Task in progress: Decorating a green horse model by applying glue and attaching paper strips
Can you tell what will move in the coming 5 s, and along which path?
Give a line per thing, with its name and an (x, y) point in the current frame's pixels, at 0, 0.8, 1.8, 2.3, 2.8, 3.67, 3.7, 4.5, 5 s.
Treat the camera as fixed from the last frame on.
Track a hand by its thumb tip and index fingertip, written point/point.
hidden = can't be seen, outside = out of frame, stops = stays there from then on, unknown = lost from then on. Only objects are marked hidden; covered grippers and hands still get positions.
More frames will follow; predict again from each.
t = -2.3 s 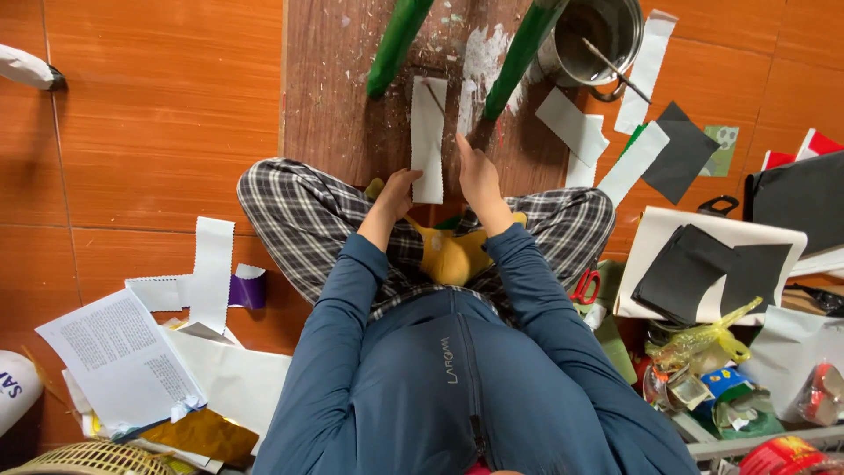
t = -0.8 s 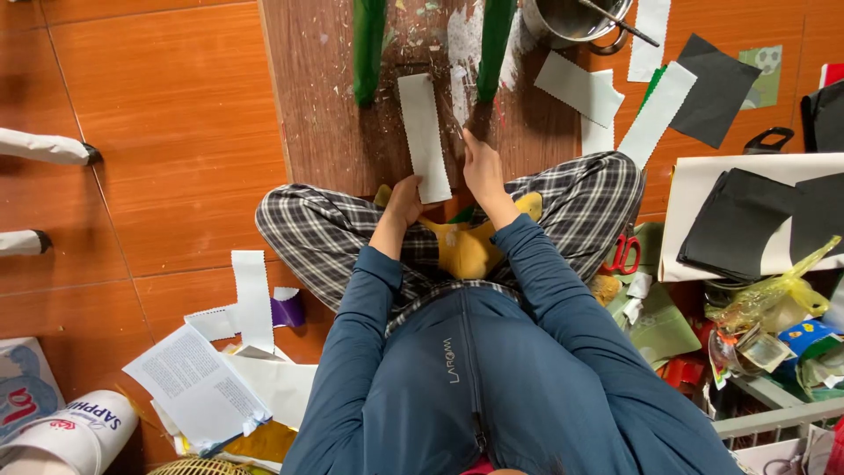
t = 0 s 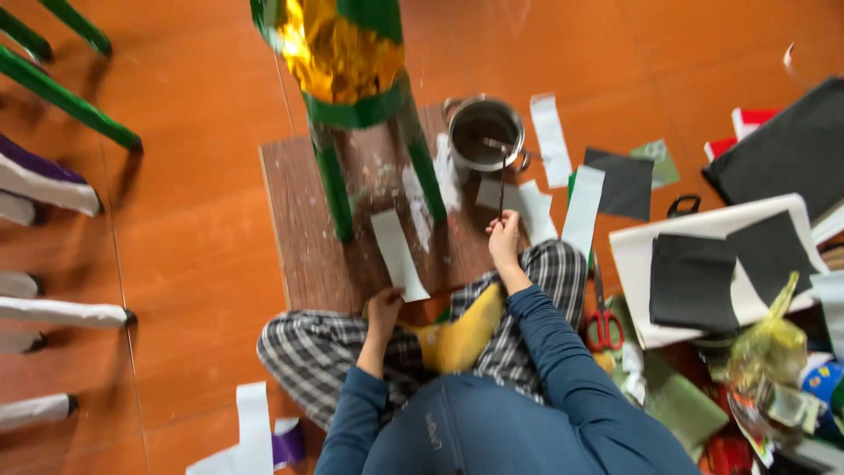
thin glue brush: (502, 189) (459, 228) stops
green paper strip with white back: (397, 255) (414, 260) (306, 7) outside (297, 11) (302, 16) (301, 15) (305, 13) hidden
left hand: (403, 301)/(405, 289) (422, 275)/(402, 232) outside/(184, 54) outside outside outside outside outside (231, 65)/(249, 50)
right hand: (501, 223)/(500, 211) (422, 262)/(421, 257) outside outside outside outside outside outside (369, 68)/(333, 71)

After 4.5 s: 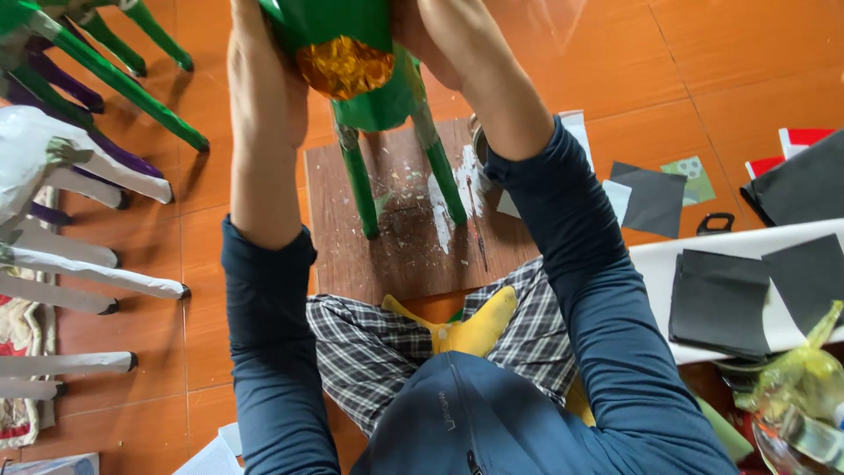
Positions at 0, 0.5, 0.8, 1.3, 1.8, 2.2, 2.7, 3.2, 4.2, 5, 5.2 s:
thin glue brush: (477, 231) (477, 231) (477, 231) (477, 231) (477, 231) (477, 231) (477, 231) (493, 236) (482, 271) (459, 258) (449, 256)
green paper strip with white back: (616, 201) (616, 201) (616, 201) (625, 237) (617, 230) (616, 233) (510, 260) (440, 281) (447, 265) (436, 266) (437, 269)
left hand: outside (277, 66)/(294, 55) (316, 203)/(333, 189) (489, 354)/(494, 340) (508, 341)/(514, 327) (502, 342)/(514, 347) (490, 311)/(494, 283) (432, 319)/(426, 320) (453, 297)/(442, 283) stops
right hand: outside (391, 71)/(364, 77) (480, 225)/(469, 220) (608, 263)/(621, 262) (602, 259)/(631, 252) (620, 264)/(633, 256) (513, 298)/(494, 283) (492, 274)/(503, 268) (501, 302)/(497, 282) (484, 280)/(472, 268) (471, 276)/(462, 266)

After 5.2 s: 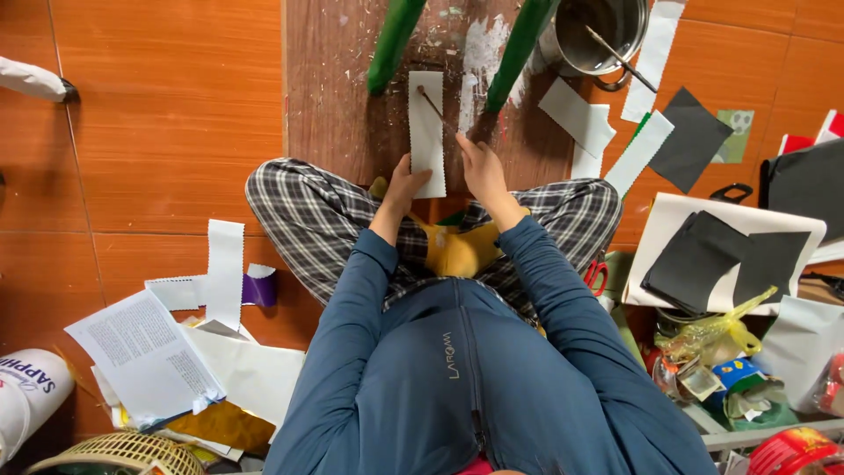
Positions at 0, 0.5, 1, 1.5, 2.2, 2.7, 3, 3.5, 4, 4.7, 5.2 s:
thin glue brush: (442, 116) (439, 114) (440, 111) (451, 158) (466, 193) (455, 173) (449, 161) (512, 118) (579, 70) (645, 245) (645, 245)
green paper strip with white back: (426, 133) (420, 129) (418, 127) (419, 125) (429, 118) (425, 120) (420, 125) (419, 115) (428, 125) (432, 104) outside
left hand: (433, 171)/(418, 148) (424, 162)/(416, 153) (425, 163)/(412, 156) (426, 160)/(412, 156) (423, 138)/(424, 138) (423, 142)/(415, 145) (419, 155)/(410, 160) (417, 145)/(418, 149) (417, 128)/(424, 124) (465, 143)/(469, 121) outside
right hand: (463, 152)/(455, 135) (459, 154)/(450, 135) (459, 154)/(452, 134) (474, 189)/(463, 173) (482, 231)/(471, 217) (492, 236)/(483, 211) (471, 192)/(456, 175) (553, 146)/(551, 132) (544, 105)/(578, 86) (461, 134)/(460, 129) outside

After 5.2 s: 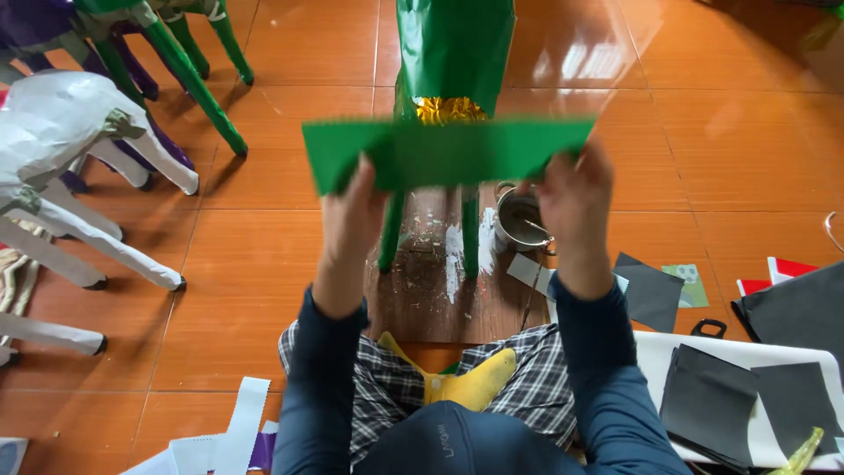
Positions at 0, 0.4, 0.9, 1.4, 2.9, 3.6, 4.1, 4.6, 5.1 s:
green paper strip with white back: (448, 153) (437, 75) (444, 86) (439, 93) (440, 104) (436, 109) (438, 112) (439, 113) (453, 112)
left hand: (376, 155)/(367, 139) (355, 80)/(365, 82) (356, 87)/(369, 88) (352, 77)/(369, 108) (401, 80)/(414, 86) (403, 83)/(407, 91) (407, 88)/(421, 83) (415, 94)/(419, 86) (395, 105)/(423, 74)
right hand: (555, 156)/(558, 151) (527, 92)/(513, 85) (541, 100)/(518, 81) (512, 103)/(507, 105) (478, 94)/(462, 97) (470, 99)/(452, 98) (472, 110)/(457, 98) (463, 120)/(460, 96) (516, 125)/(506, 81)

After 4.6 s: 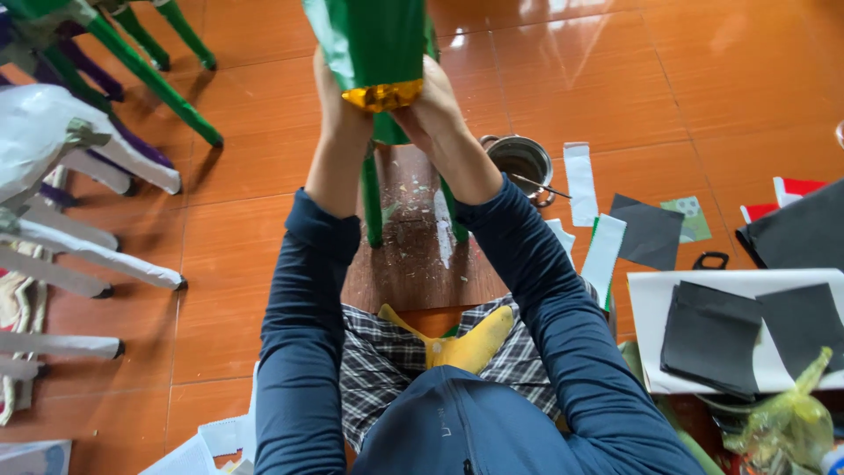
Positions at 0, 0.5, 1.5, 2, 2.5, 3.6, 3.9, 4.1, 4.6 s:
thin glue brush: (526, 212) (526, 212) (526, 212) (526, 212) (526, 212) (526, 212) (526, 212) (523, 204) (498, 175)
green paper strip with white back: (377, 55) (382, 51) (394, 60) (392, 63) (390, 65) (370, 90) (365, 93) (362, 94) (369, 71)
left hand: (346, 37)/(351, 26) (308, 53)/(340, 10) (364, 51)/(334, 10) (362, 51)/(346, 14) (355, 49)/(355, 29) (334, 63)/(342, 73) (324, 68)/(335, 69) (321, 69)/(330, 72) (332, 54)/(338, 56)
right hand: (403, 59)/(396, 31) (455, 56)/(441, 4) (436, 58)/(395, 44) (431, 63)/(389, 54) (430, 66)/(390, 52) (526, 179)/(523, 181) (529, 228)/(535, 239) (509, 270)/(520, 277) (505, 245)/(507, 240)

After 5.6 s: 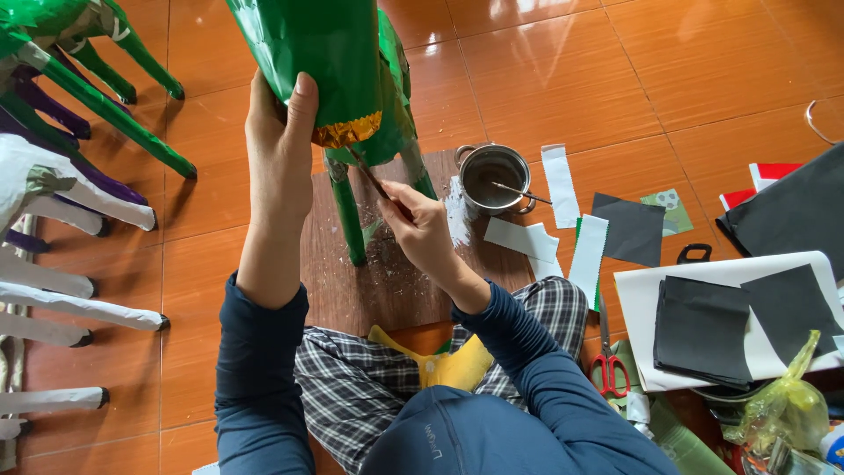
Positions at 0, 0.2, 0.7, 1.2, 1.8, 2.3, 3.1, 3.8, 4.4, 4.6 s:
thin glue brush: (376, 182) (370, 177) (371, 171) (386, 175) (508, 215) (511, 223) (519, 249) stops
green paper strip with white back: (339, 86) (337, 85) (343, 85) (346, 90) (343, 87) (349, 83) (336, 79) (353, 79) (358, 83) (356, 86)
left hand: (305, 84)/(304, 62) (302, 84)/(294, 53) (304, 82)/(302, 51) (305, 87)/(306, 60) (299, 82)/(305, 52) (314, 83)/(321, 63) (255, 77)/(316, 41) (266, 77)/(322, 51) (278, 85)/(333, 56) (270, 86)/(335, 54)
right hand: (381, 207)/(375, 183) (381, 201)/(371, 178) (380, 196)/(367, 181) (394, 199)/(385, 174) (509, 247)/(510, 238) (456, 146)/(447, 125) (352, 106)/(375, 45) (334, 113)/(389, 39) (352, 111)/(400, 43) (356, 119)/(402, 50)

